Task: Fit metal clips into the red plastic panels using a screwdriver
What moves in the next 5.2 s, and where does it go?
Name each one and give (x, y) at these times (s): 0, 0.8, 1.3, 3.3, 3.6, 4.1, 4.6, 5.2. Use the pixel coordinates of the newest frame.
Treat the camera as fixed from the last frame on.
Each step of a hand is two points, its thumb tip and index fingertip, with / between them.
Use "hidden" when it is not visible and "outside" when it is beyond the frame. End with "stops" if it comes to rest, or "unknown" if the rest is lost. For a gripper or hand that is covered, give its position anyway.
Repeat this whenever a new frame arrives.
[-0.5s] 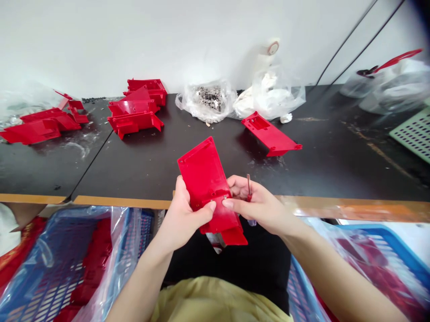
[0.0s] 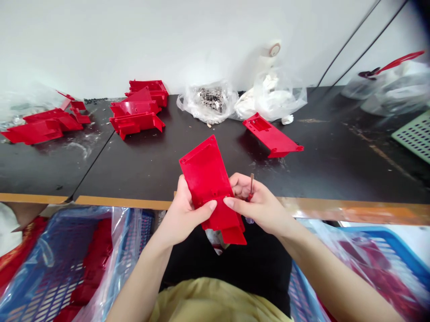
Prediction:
red plastic panel: (212, 186) (194, 175) (202, 182) hidden (32, 159) (9, 164) stops
red plastic panel: (272, 137) (272, 137) (272, 137) (272, 137) (272, 137) (272, 137) (272, 137) (252, 138)
screwdriver with blue and red handle: (251, 198) hidden hidden (203, 202) (206, 198) (265, 165) (319, 141) (318, 134)
left hand: (217, 200)/(202, 176) (204, 188)/(209, 176) (191, 190)/(197, 178) unknown
right hand: (219, 206)/(227, 196) (221, 187)/(210, 184) (245, 180)/(248, 171) (184, 182)/(184, 190) (197, 173)/(190, 184) (289, 140)/(254, 152) (299, 139)/(300, 147) (296, 127)/(277, 126)

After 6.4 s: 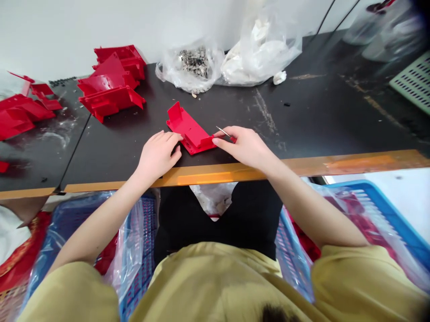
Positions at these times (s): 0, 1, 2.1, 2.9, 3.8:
screwdriver with blue and red handle: (232, 138) (247, 130) (243, 128) (247, 129) (247, 129)
left hand: (178, 146)/(183, 141) (171, 167)/(173, 158) (172, 165)/(171, 158) stops
right hand: (215, 140)/(214, 139) (240, 130)/(233, 126) (245, 125)/(241, 124) (251, 118)/(242, 119) (248, 180)/(249, 178)

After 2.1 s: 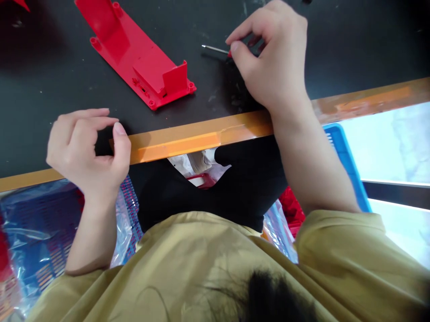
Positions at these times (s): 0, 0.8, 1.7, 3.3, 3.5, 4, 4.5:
left hand: (121, 133)/(116, 120) (122, 131)/(117, 120) (122, 132)/(116, 118) (122, 128)/(113, 113) (121, 129)/(113, 114) (117, 128)/(116, 121) (222, 158)/(214, 153)
right hand: (238, 43)/(230, 43) (252, 19)/(234, 25) (233, 137)/(233, 135) (215, 132)/(216, 129) (216, 132)/(218, 127) unknown

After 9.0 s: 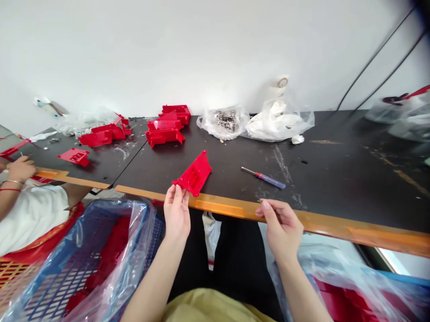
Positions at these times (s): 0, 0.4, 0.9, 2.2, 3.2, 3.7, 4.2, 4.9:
red plastic panel: (194, 174) (193, 171) (200, 179) (223, 195) (222, 224) (220, 220) (216, 203) (203, 199)
screwdriver with blue and red handle: (265, 177) (265, 177) (265, 177) (265, 177) (265, 177) (264, 177) (266, 178) (302, 193)
small metal clip: (259, 201) (251, 196) hidden hidden (238, 186) hidden hidden hidden
left hand: (179, 183)/(178, 185) (174, 185)/(175, 185) (178, 192)/(176, 197) unknown
right hand: (264, 202)/(261, 201) (253, 198)/(253, 198) (250, 194)/(250, 192) (254, 183)/(251, 184) (240, 185)/(240, 186) (257, 180)/(261, 179) (263, 176)/(270, 181) (329, 183)/(318, 190)

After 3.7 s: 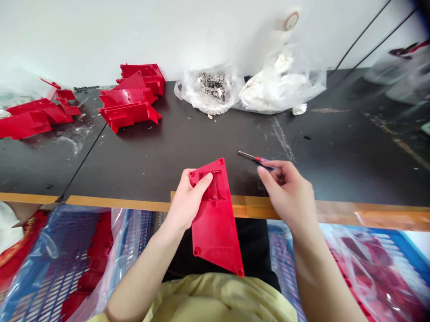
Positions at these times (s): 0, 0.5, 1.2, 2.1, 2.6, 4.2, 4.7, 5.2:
red plastic panel: (215, 217) (195, 191) (190, 199) (199, 199) stops
screwdriver with blue and red handle: (265, 162) (265, 161) (318, 184) (272, 145) (234, 161) (226, 162) (226, 162) (223, 165)
left hand: (210, 172)/(202, 175) (184, 160)/(184, 158) (189, 165)/(187, 160) (197, 166)/(192, 166) (190, 165)/(188, 158) (194, 166)/(192, 172) stops
right hand: (260, 170)/(263, 166) (267, 163)/(272, 166) (374, 177)/(350, 184) (318, 96)/(285, 145) (246, 142)/(238, 165) (222, 142)/(230, 167) (222, 141)/(230, 166) (219, 147)/(230, 169)

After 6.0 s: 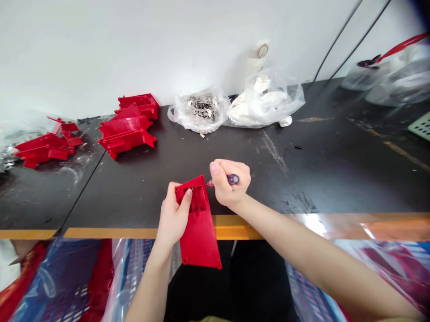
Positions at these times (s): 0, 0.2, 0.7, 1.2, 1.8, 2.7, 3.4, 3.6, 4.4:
screwdriver with blue and red handle: (216, 182) (217, 181) (216, 182) (215, 182) (218, 177) (231, 187) (231, 187) (231, 187) hidden
small metal clip: hidden hidden hidden hidden hidden hidden (203, 165) (202, 167) (188, 186)
left hand: (190, 188)/(186, 193) (191, 188)/(187, 193) (189, 187)/(185, 193) (189, 189)/(185, 194) (190, 189)/(184, 194) (185, 193)/(181, 190) (183, 190)/(181, 188) (183, 190)/(181, 188) (194, 191)/(173, 177)
right hand: (211, 162)/(223, 186) (211, 163)/(223, 185) (209, 164)/(223, 186) (211, 166)/(223, 188) (209, 163)/(227, 185) (222, 153)/(229, 154) (204, 164)/(197, 157) (202, 167)/(197, 159) (191, 183)/(188, 183)

